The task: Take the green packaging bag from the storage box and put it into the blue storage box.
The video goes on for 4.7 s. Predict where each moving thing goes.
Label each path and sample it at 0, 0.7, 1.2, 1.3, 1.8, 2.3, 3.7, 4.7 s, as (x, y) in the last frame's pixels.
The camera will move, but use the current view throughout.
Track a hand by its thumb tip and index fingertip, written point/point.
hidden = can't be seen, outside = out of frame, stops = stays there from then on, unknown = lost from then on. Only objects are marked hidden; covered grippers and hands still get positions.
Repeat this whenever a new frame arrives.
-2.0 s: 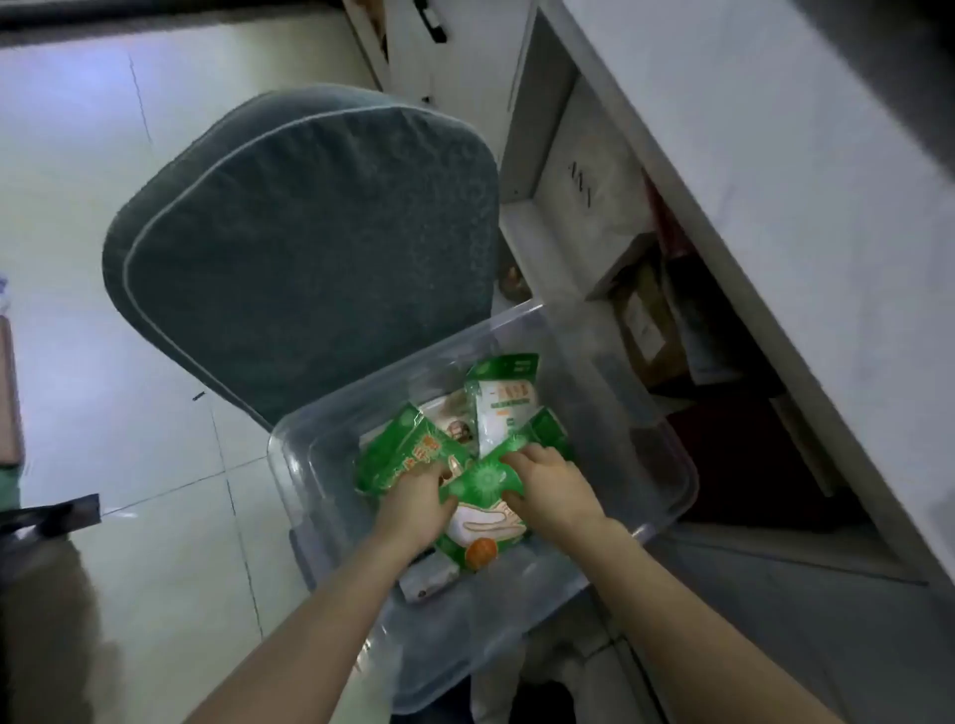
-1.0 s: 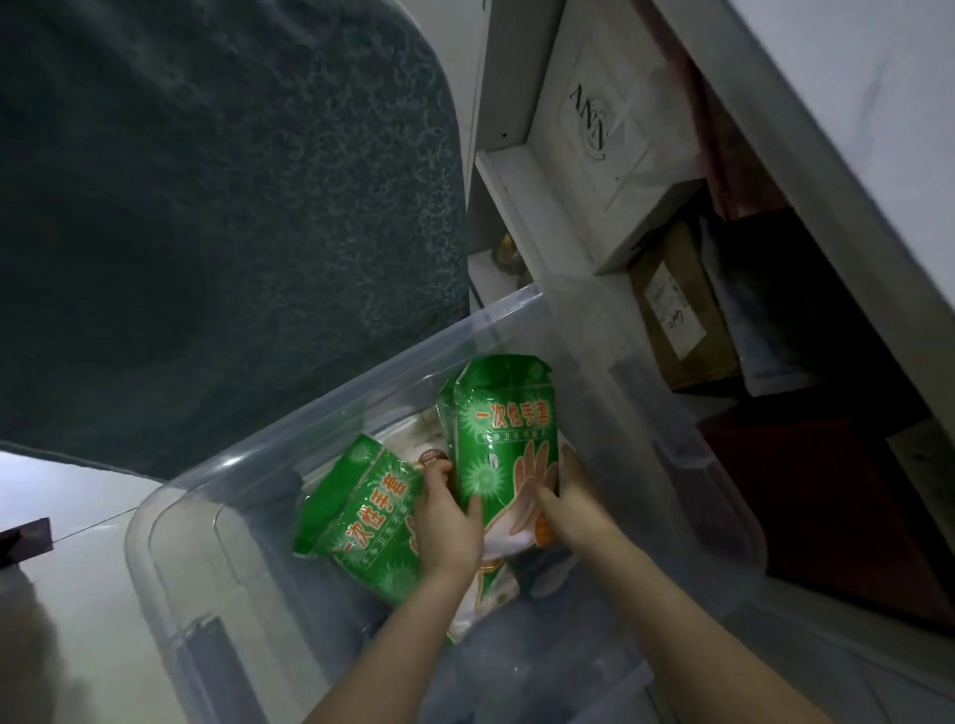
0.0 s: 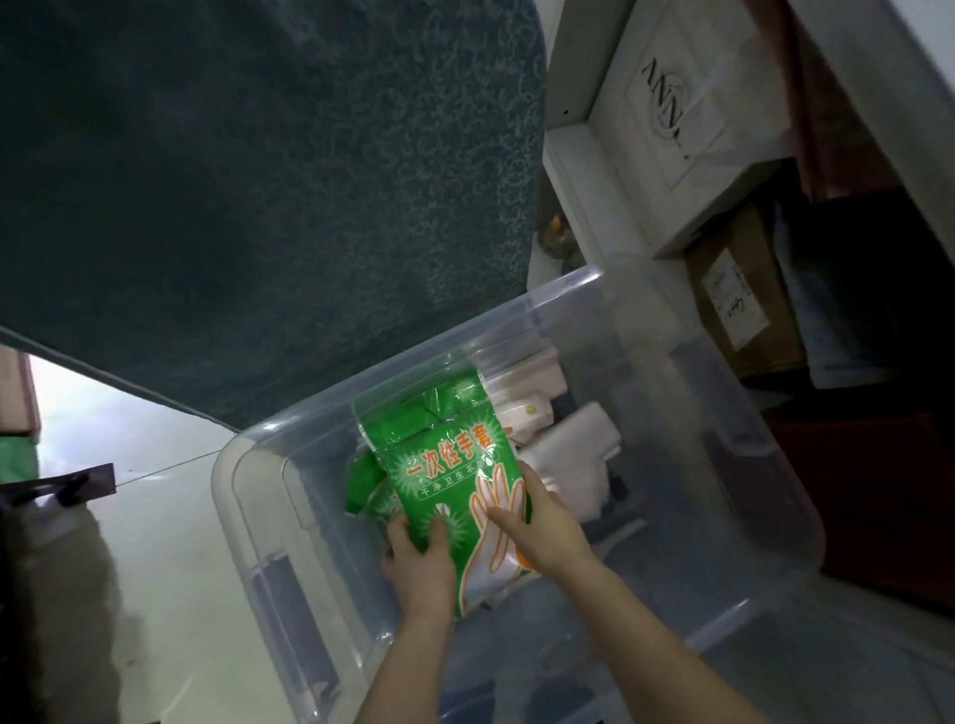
green disposable glove packet: (454, 485) (535, 509) hidden hidden hidden hidden hidden hidden
green disposable glove packet: (373, 490) (424, 427) hidden hidden hidden hidden outside outside
left hand: (439, 518)/(416, 508) (506, 535)/(451, 456) unknown
right hand: (487, 507)/(515, 459) (581, 552)/(598, 498) unknown

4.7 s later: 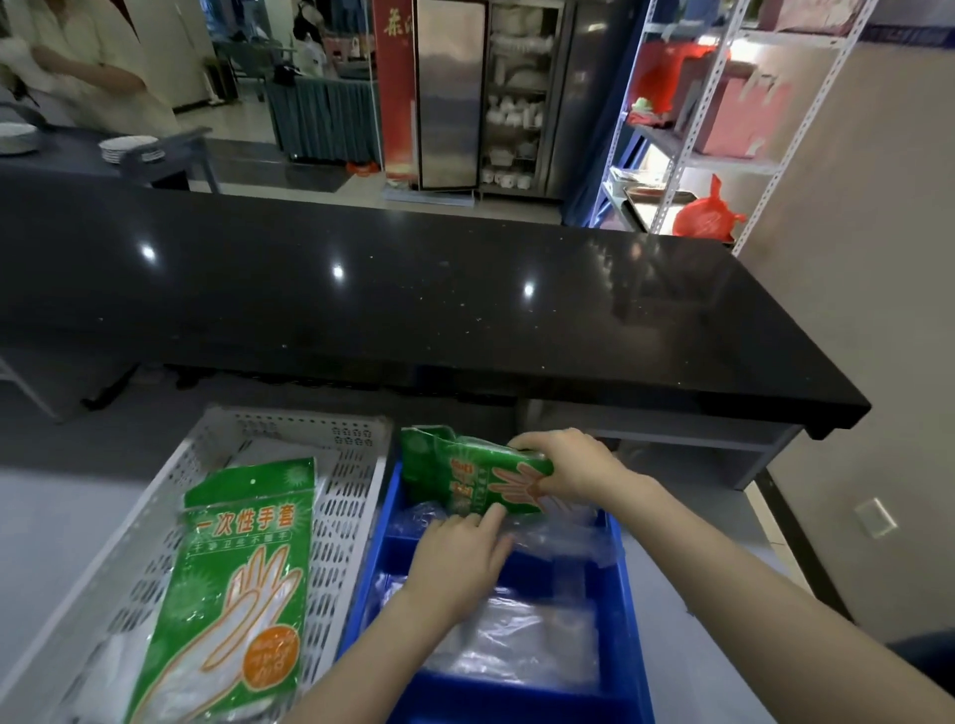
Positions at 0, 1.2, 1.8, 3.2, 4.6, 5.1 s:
green disposable glove packet: (480, 475) (498, 470) (497, 483) (493, 492) (467, 522) (467, 522)
green disposable glove packet: (234, 597) (234, 597) (234, 597) (234, 597) (246, 594) (300, 527)
loose clear plastic gloves: (522, 534) (513, 533) (506, 539) (497, 539) (471, 539) (471, 539)
left hand: (511, 532)/(503, 518) (504, 519)/(500, 516) (507, 540)/(511, 525) (476, 575)/(488, 531) (226, 605)/(202, 544) (290, 500)/(282, 464)
right hand: (532, 487)/(506, 446) (531, 545)/(526, 496) (561, 532)/(548, 521) (551, 554)/(530, 538) (288, 583)/(274, 537) (328, 470)/(302, 430)

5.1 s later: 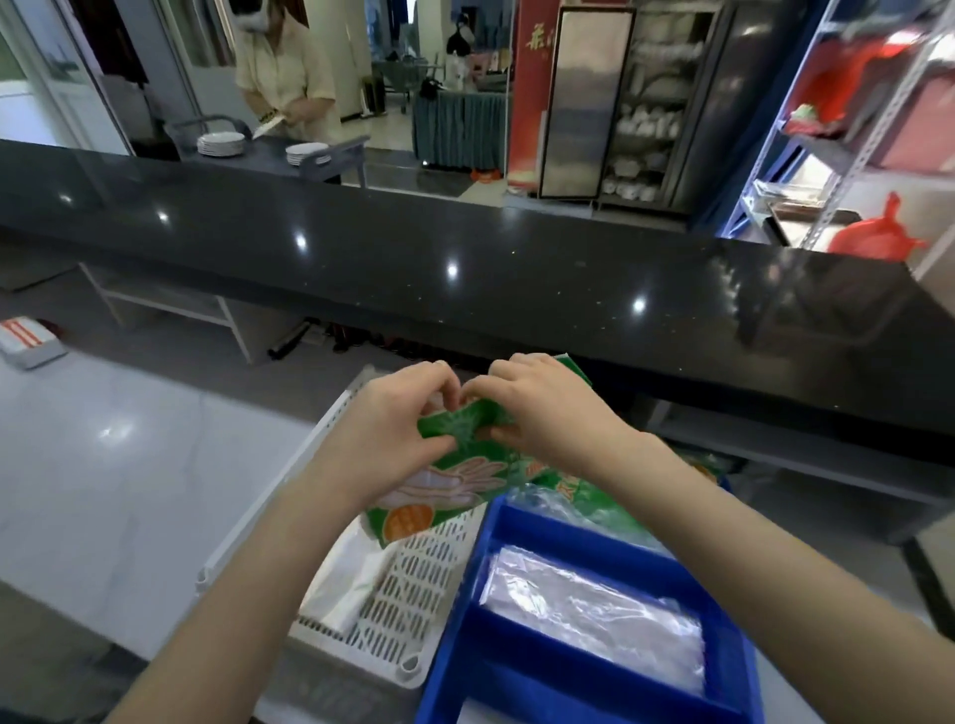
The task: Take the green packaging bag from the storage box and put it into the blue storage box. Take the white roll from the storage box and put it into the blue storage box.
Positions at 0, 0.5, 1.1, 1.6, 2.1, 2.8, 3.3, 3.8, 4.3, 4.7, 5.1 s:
green disposable glove packet: (466, 463) (627, 469) (606, 477) (603, 481) (623, 495) stops
left hand: (450, 444)/(453, 410) (570, 427)/(579, 397) (548, 484)/(573, 422) (551, 486)/(574, 425) (314, 572)/(323, 525) outside outside outside outside outside outside
right hand: (480, 426)/(461, 389) (643, 446)/(638, 421) (645, 520)/(636, 462) (644, 524)/(638, 463) (392, 557)/(374, 523) outside outside outside outside outside outside

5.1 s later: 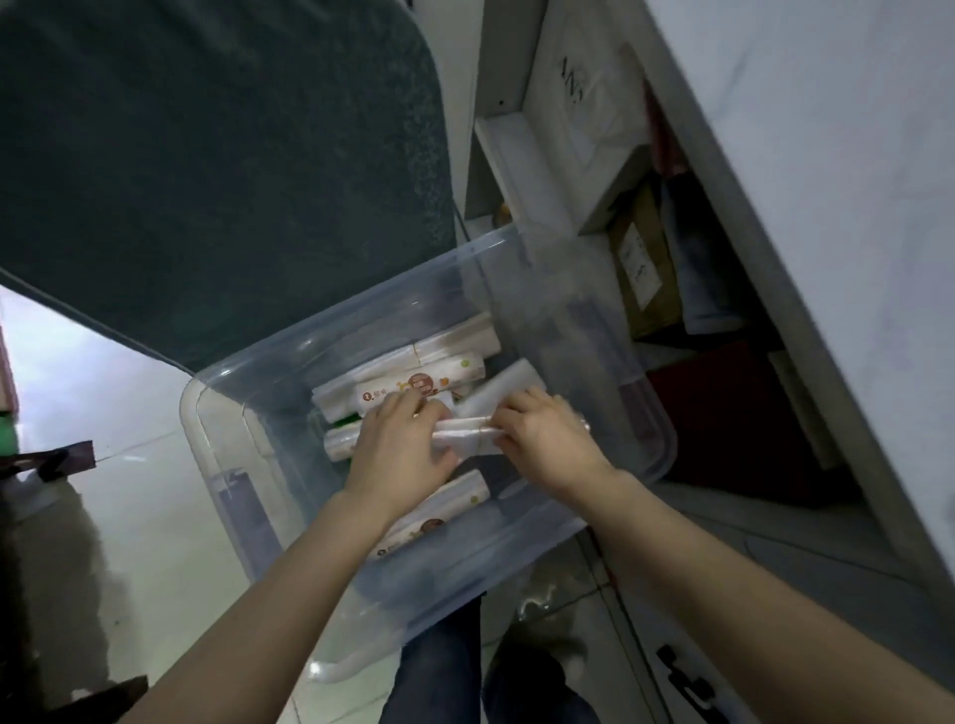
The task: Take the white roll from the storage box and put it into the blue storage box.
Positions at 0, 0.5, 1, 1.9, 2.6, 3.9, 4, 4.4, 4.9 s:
banded bundle of white plastic bags: (469, 434) (895, 455) hidden outside outside outside outside outside outside
left hand: (448, 451)/(443, 422) (888, 517)/(906, 479) unknown
right hand: (499, 435)/(494, 423) outside unknown

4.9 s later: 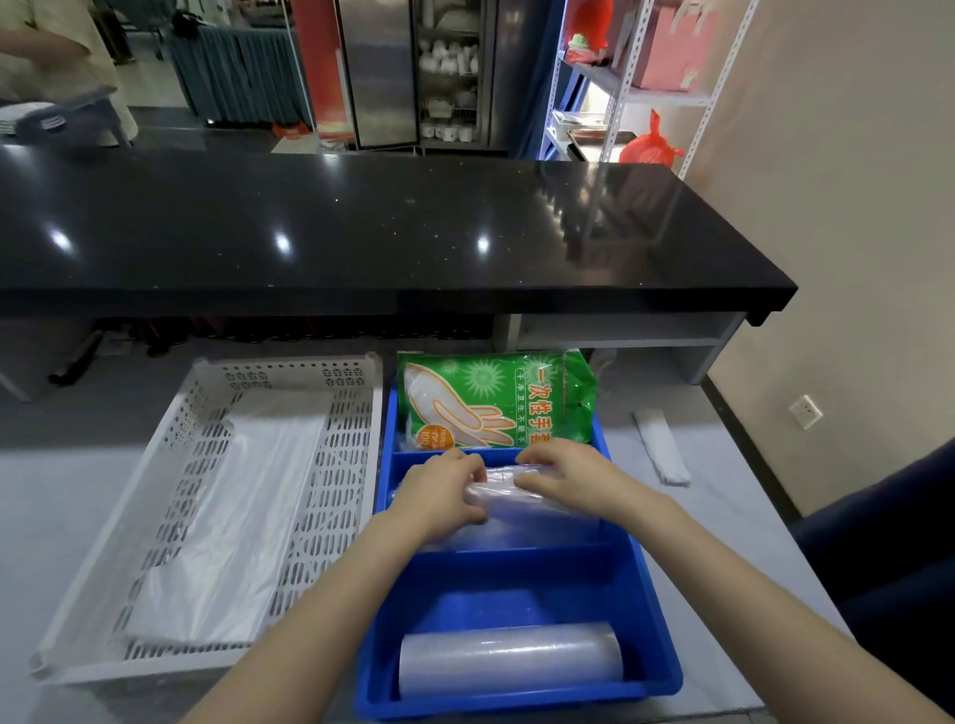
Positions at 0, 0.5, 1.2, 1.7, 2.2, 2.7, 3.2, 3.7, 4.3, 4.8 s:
banded bundle of white plastic bags: (504, 493) (505, 497) (462, 523) stops
folded clear plastic bags: (504, 519) (504, 513) (444, 548) stops
left hand: (487, 514)/(482, 481) (475, 505)/(478, 463) (411, 535)/(417, 519) outside outside outside outside outside outside outside
right hand: (513, 485)/(516, 458) (543, 494)/(522, 437) (522, 508)/(510, 493) outside outside outside outside outside outside outside/(54, 609)

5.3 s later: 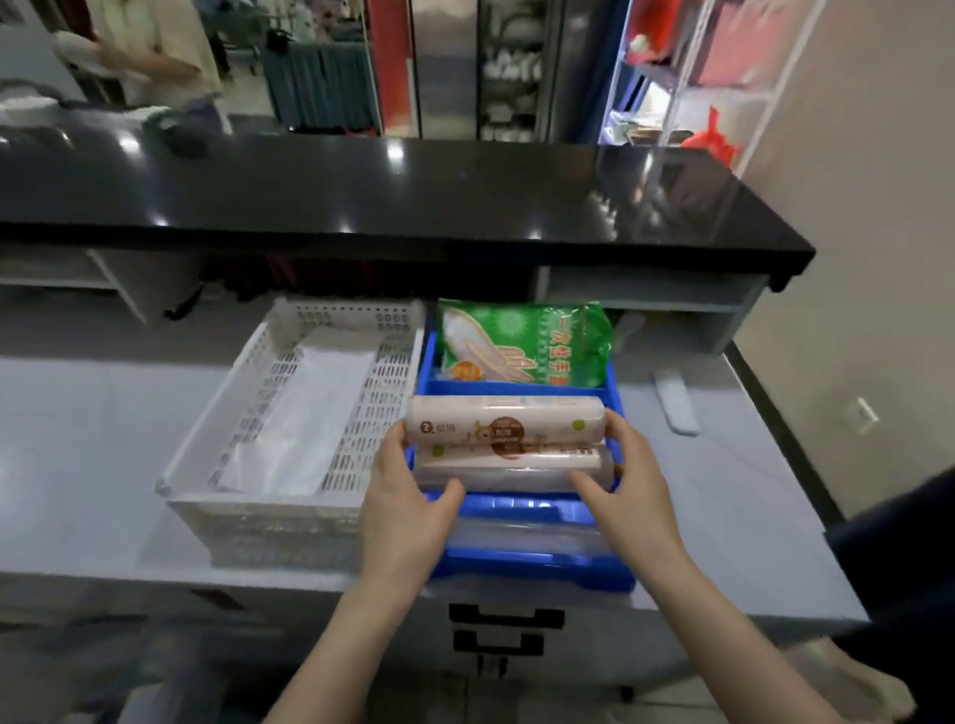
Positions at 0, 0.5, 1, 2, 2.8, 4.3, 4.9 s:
white roll with brown label: (506, 419) (514, 438) (541, 450) (578, 439) (584, 453) (504, 532) hidden
white roll with brown label: (513, 467) (519, 489) (519, 489) (519, 489) (519, 489) hidden hidden
plain translucent white roll: (522, 537) (522, 537) (522, 537) (503, 524) (505, 527) (517, 496) (534, 502)
left hand: (456, 484)/(416, 425) (455, 476)/(437, 432) (462, 491)/(466, 449) (457, 516)/(474, 498) (462, 531)/(481, 488) (480, 498)/(488, 465) (273, 517)/(270, 489)
right hand: (576, 475)/(597, 412) (570, 466)/(609, 437) (602, 481)/(609, 427) (636, 475)/(646, 421) (642, 482)/(652, 428) (563, 525)/(567, 471) (352, 492)/(346, 455)

